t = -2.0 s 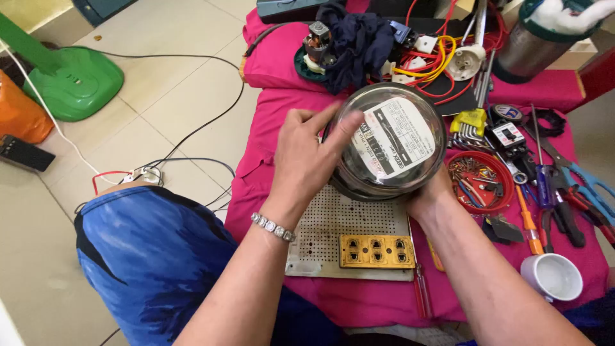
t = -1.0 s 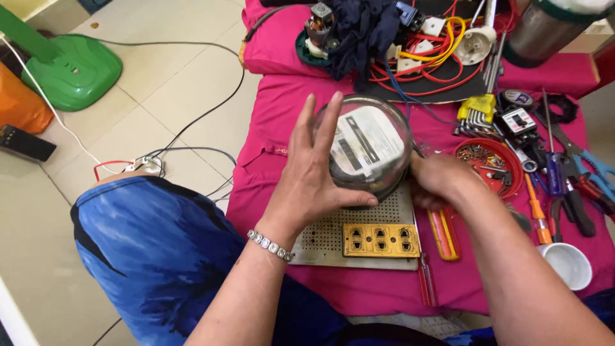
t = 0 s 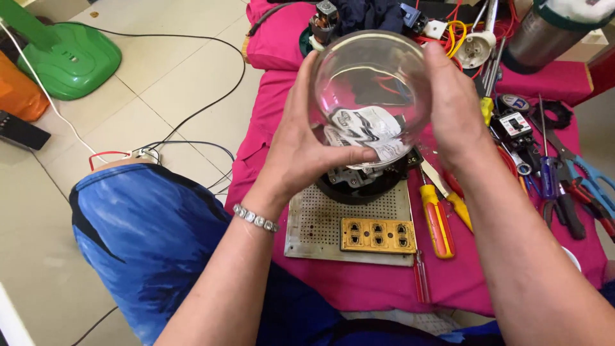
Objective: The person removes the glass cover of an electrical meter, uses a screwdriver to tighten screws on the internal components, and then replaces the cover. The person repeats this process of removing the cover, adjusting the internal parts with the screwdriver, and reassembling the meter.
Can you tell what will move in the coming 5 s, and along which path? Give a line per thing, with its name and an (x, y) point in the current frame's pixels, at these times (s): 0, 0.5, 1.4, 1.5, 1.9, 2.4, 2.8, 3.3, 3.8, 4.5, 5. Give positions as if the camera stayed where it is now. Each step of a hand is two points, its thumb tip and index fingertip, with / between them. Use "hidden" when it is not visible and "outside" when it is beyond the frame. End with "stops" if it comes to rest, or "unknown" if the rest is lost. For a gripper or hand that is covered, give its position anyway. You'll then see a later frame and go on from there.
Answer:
clear glass meter cover: (371, 98) (391, 58) (525, 81) (523, 83) (522, 88) (510, 91) (496, 99) (503, 103) (493, 109) (430, 99) (376, 134)
left hand: (376, 161)/(313, 54) (391, 72)/(338, 8) (306, 165)/(298, 165) (311, 169)/(297, 154) (311, 175)/(309, 156) (329, 187)/(302, 160) (316, 168)/(305, 158) (313, 160)/(310, 149) (315, 158)/(311, 145) (303, 90)/(339, 72) (312, 122)/(323, 116)
right hand: (439, 50)/(405, 58) (473, 22)/(405, 36) (536, 99)/(499, 82) (533, 101)/(494, 79) (532, 108)/(492, 92) (519, 108)/(480, 92) (514, 113)/(487, 103) (515, 119)/(476, 109) (507, 124)/(483, 113) (486, 98)/(453, 90) (424, 99)/(420, 83)

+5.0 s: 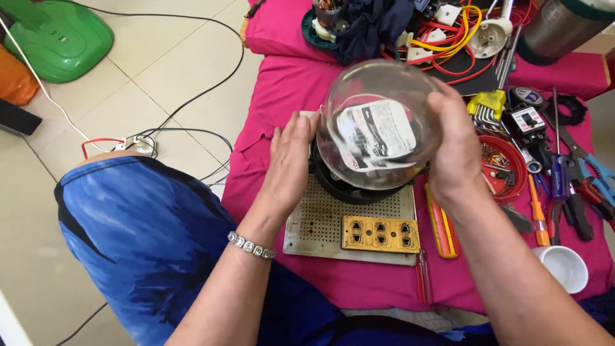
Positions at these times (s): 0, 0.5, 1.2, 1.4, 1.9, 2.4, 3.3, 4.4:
clear glass meter cover: (379, 125) (367, 138) (372, 139) (373, 142) (375, 138) (369, 130) (382, 134) (391, 138)
black electric meter body: (363, 154) (363, 154) (363, 154) (369, 152) (370, 148) (370, 130) (375, 103) (379, 101)
large yellow and red screwdriver: (431, 191) (431, 191) (431, 191) (431, 191) (431, 191) (431, 191) (431, 191) (459, 171)
left hand: (310, 112)/(322, 105) (300, 134)/(307, 129) (304, 110)/(322, 121) (359, 116)/(329, 105) (381, 124)/(340, 108) (365, 137)/(314, 104) (382, 166)/(350, 68) (398, 163)/(360, 72)
right hand: (431, 87)/(426, 70) (409, 112)/(401, 89) (445, 106)/(430, 103) (435, 134)/(428, 148) (396, 129)/(432, 149) (377, 142)/(417, 114) (418, 164)/(417, 51) (459, 176)/(458, 158)

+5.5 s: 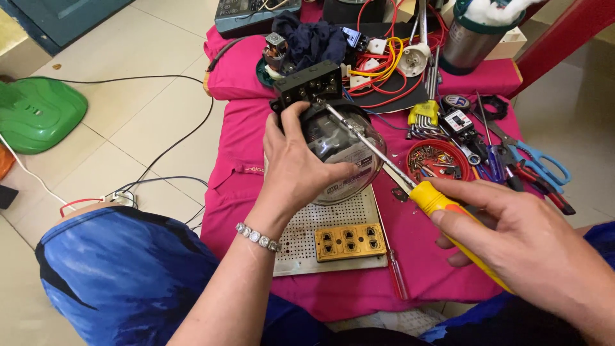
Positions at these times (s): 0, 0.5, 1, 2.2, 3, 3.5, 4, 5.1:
right hand: (444, 222)/(433, 192) (443, 220)/(430, 188) (449, 212)/(428, 189) (458, 220)/(444, 204) (459, 215)/(419, 249) (467, 218)/(431, 250) (466, 213)/(436, 250) (444, 214)/(421, 238)

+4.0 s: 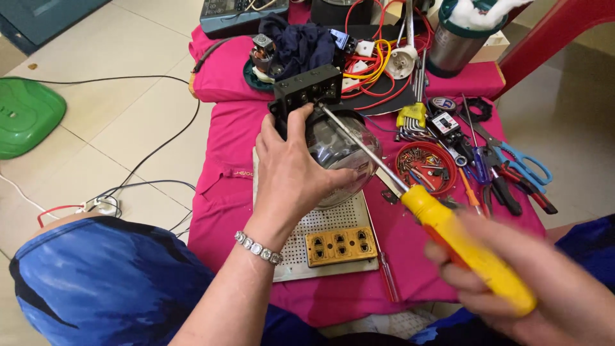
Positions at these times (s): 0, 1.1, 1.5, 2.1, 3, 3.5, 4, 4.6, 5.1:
clear glass meter cover: (340, 161) (340, 158) (336, 159) (332, 157) (330, 148) (331, 151) (343, 159) (350, 158) (353, 157)
black electric meter body: (323, 128) (321, 125) (320, 125) (320, 135) (317, 131) (318, 130) (322, 127) (338, 127) (338, 126)
large yellow and red screwdriver: (413, 197) (405, 200) (407, 188) (401, 128) (387, 124) (390, 127) (433, 199) (436, 198) (430, 200)
left hand: (351, 177)/(306, 107) (349, 176)/(301, 104) (346, 175)/(300, 105) (342, 162)/(295, 103) (337, 151)/(291, 100) (339, 155)/(296, 101) (355, 175)/(302, 108) (368, 181)/(327, 109) (366, 182)/(324, 110)
right hand: (464, 217)/(434, 254) (443, 220)/(419, 243) (459, 192)/(391, 215) (380, 153)/(382, 149) (360, 146)/(369, 146) (361, 155)/(375, 148) (453, 244)/(456, 205) (455, 238)/(458, 211) (470, 203)/(446, 226)

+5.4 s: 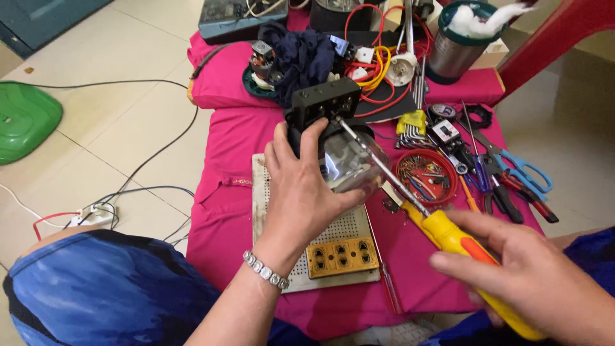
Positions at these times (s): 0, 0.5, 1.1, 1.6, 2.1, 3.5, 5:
large yellow and red screwdriver: (432, 221) (433, 218) (435, 215) (432, 219) (426, 219) (433, 215) (423, 211)
left hand: (375, 190)/(318, 122) (372, 187)/(313, 122) (367, 193)/(313, 124) (361, 195)/(319, 124) stops
right hand: (443, 268)/(438, 233) (459, 213)/(412, 226) (477, 226)/(446, 261) (484, 230)/(430, 245) (465, 241)/(448, 275) (473, 233)/(422, 237) (480, 218)/(414, 227)

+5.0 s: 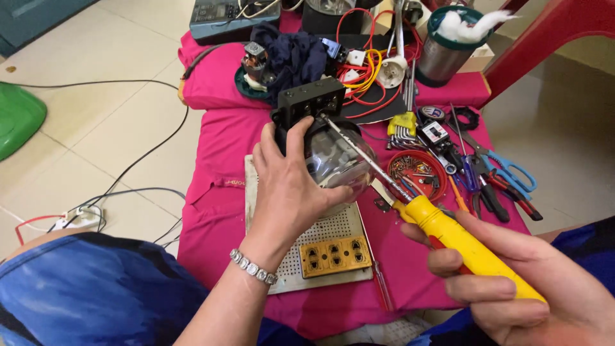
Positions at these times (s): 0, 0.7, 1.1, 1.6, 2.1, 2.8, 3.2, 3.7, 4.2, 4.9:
large yellow and red screwdriver: (417, 208) (410, 210) (417, 204) (415, 206) (412, 204) (416, 202) (412, 204) (413, 202) (412, 202) (406, 197)
left hand: (353, 192)/(305, 120) (347, 193)/(309, 115) (349, 193)/(311, 114) (350, 192)/(313, 115) (343, 190)/(306, 113) (357, 188)/(309, 110) (347, 190)/(312, 110) (344, 188)/(312, 106) (342, 189)/(307, 109) (336, 188)/(297, 111)
right hand: (472, 214)/(408, 223) (474, 201)/(436, 252) (466, 214)/(446, 252) (451, 231)/(423, 258) (459, 220)/(420, 255) (446, 229)/(426, 227) (460, 209)/(425, 232) (456, 205)/(405, 218) (450, 188)/(417, 234) (452, 202)/(422, 243)

